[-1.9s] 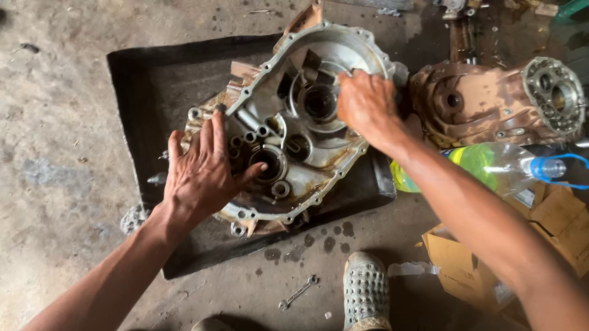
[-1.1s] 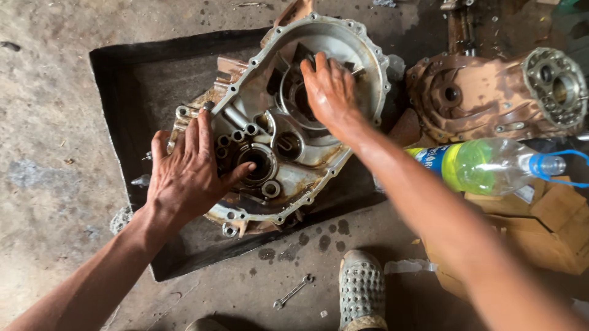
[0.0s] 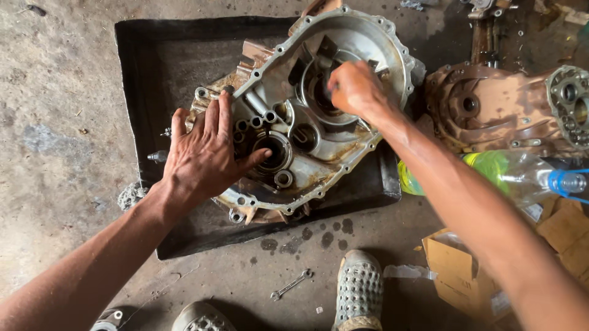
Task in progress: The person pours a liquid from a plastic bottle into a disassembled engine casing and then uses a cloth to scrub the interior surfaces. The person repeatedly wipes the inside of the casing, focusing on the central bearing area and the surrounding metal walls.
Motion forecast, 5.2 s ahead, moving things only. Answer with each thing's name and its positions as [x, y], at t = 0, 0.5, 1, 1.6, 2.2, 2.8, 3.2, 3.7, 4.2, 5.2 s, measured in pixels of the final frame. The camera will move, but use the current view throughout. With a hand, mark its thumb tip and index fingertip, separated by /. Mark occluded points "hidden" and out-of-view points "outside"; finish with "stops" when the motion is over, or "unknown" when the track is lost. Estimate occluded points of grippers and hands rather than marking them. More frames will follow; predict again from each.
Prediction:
grey scrubbing pad: [332, 85] [317, 77] [314, 77] [317, 94] [339, 62] [326, 60] [323, 55] [327, 35] [330, 42] [368, 105]
right hand: [338, 93]/[328, 89] [320, 88]/[323, 72] [312, 82]/[307, 69] [329, 92]/[324, 84] [351, 85]/[351, 79] [330, 82]/[324, 64] [320, 73]/[322, 67] [332, 41]/[330, 35] [362, 43]/[347, 36] [370, 128]/[372, 122]

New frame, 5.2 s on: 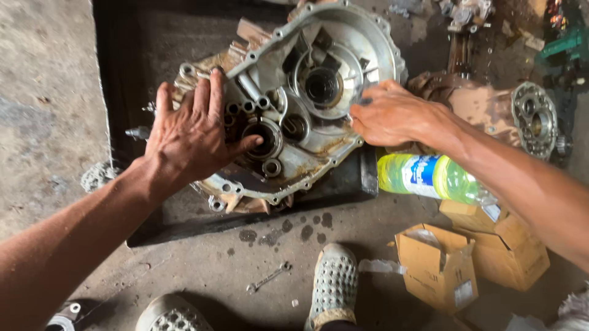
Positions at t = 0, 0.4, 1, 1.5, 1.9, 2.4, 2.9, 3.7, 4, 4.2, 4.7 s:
grey scrubbing pad: [363, 100] [371, 85] [376, 71] [380, 86] [370, 69] [374, 60] [381, 67] [362, 106] [359, 113] [347, 122] [320, 122]
right hand: [363, 124]/[365, 118] [369, 122]/[372, 109] [365, 107]/[376, 91] [354, 111]/[377, 93] [363, 91]/[372, 83] [370, 86]/[372, 79] [365, 93]/[364, 87] [342, 124]/[351, 124] [351, 124]/[347, 108] [339, 132]/[335, 117] [318, 126]/[319, 119]

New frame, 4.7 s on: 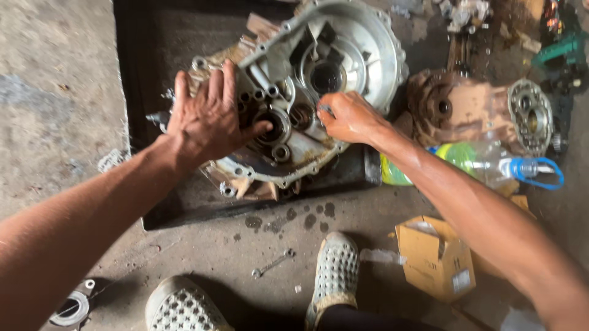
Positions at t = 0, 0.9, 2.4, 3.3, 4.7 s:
grey scrubbing pad: [325, 110] [344, 103] [346, 102] [332, 105] hidden
right hand: [323, 114]/[324, 108] [346, 125]/[351, 123] [333, 116]/[345, 114] [330, 124]/[328, 120] [377, 105]/[379, 99]

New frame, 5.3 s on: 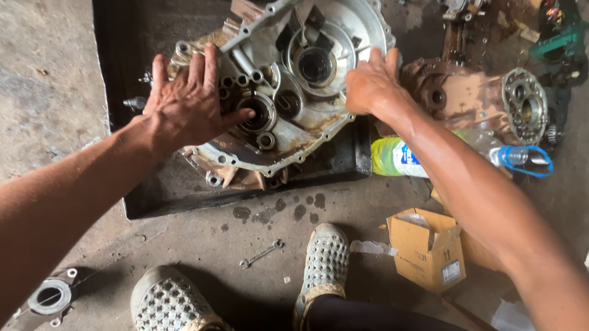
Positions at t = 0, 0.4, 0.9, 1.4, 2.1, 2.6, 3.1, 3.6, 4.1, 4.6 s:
grey scrubbing pad: hidden [325, 101] [304, 123] [299, 105] [273, 155] [251, 165] [234, 150] [204, 129] [210, 124] [224, 131]
left hand: [251, 115]/[206, 45] [251, 115]/[207, 48] [252, 112]/[204, 42] [250, 112]/[204, 47] [212, 100]/[193, 54] [208, 120]/[206, 118] [197, 123]/[206, 112] [194, 117]/[211, 105] [187, 120]/[208, 101] [174, 119]/[212, 98]
right hand: [359, 99]/[360, 93] [325, 109]/[324, 98] [315, 130]/[305, 123] [299, 109]/[291, 96] [283, 171]/[278, 162] [251, 170]/[246, 156] [254, 164]/[246, 150] [225, 143]/[217, 130] [247, 146]/[226, 124] [273, 160]/[244, 142]

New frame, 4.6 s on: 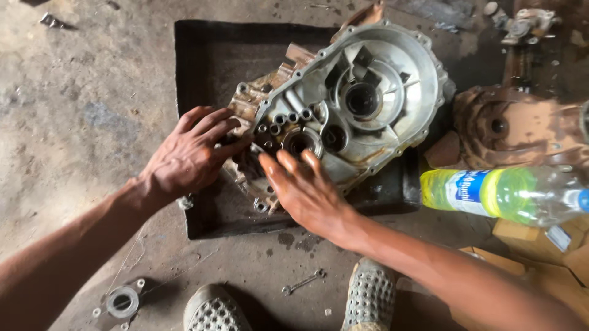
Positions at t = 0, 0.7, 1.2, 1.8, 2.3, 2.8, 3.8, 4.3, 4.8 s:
grey scrubbing pad: [260, 164] [258, 162] [250, 154] [263, 175] [282, 191] [276, 193] [259, 93] [311, 54] [297, 98]
left hand: [217, 153]/[251, 135] [218, 157]/[252, 135] [218, 158]/[248, 136] [210, 155]/[244, 134] [217, 146]/[220, 108] [210, 148]/[219, 107] [210, 173]/[220, 171] [218, 147]/[199, 106] [209, 149]/[205, 112]
right hand: [303, 193]/[277, 175] [298, 183]/[272, 167] [288, 172]/[257, 150] [310, 192]/[288, 180] [313, 198]/[296, 188] [295, 198]/[273, 185] [279, 84]/[254, 97] [322, 61]/[306, 48] [306, 104]/[297, 96]

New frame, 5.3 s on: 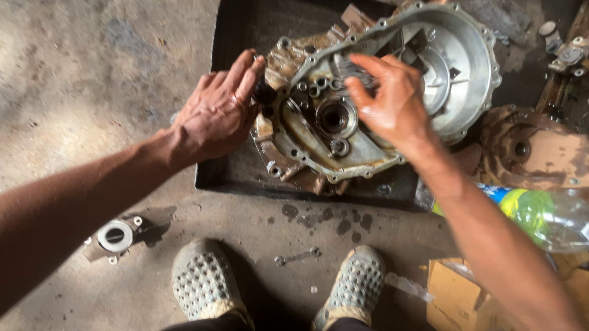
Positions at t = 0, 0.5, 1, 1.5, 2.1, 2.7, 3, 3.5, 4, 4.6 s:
grey scrubbing pad: [354, 73] [325, 105] [335, 99] [342, 87] [336, 86] [327, 80] [323, 85] [345, 88] [328, 98] [304, 82]
thin metal lever arm: [303, 118] [303, 118] [303, 118] [287, 92] [267, 60] [269, 66] [270, 66] [268, 71] [271, 75] hidden
left hand: [254, 103]/[258, 58] [255, 105]/[259, 56] [252, 109]/[256, 60] [274, 110]/[298, 90] [291, 82]/[274, 72] [266, 82]/[246, 61] [268, 85]/[249, 57] [267, 88]/[249, 60] [265, 89]/[230, 27] [299, 107]/[297, 86]
right hand: [356, 80]/[359, 60] [330, 102]/[319, 89] [341, 104]/[328, 98] [346, 93]/[342, 79] [334, 87]/[344, 73] [336, 90]/[328, 83] [339, 90]/[327, 80] [352, 94]/[343, 77] [340, 104]/[330, 95] [323, 96]/[313, 103]

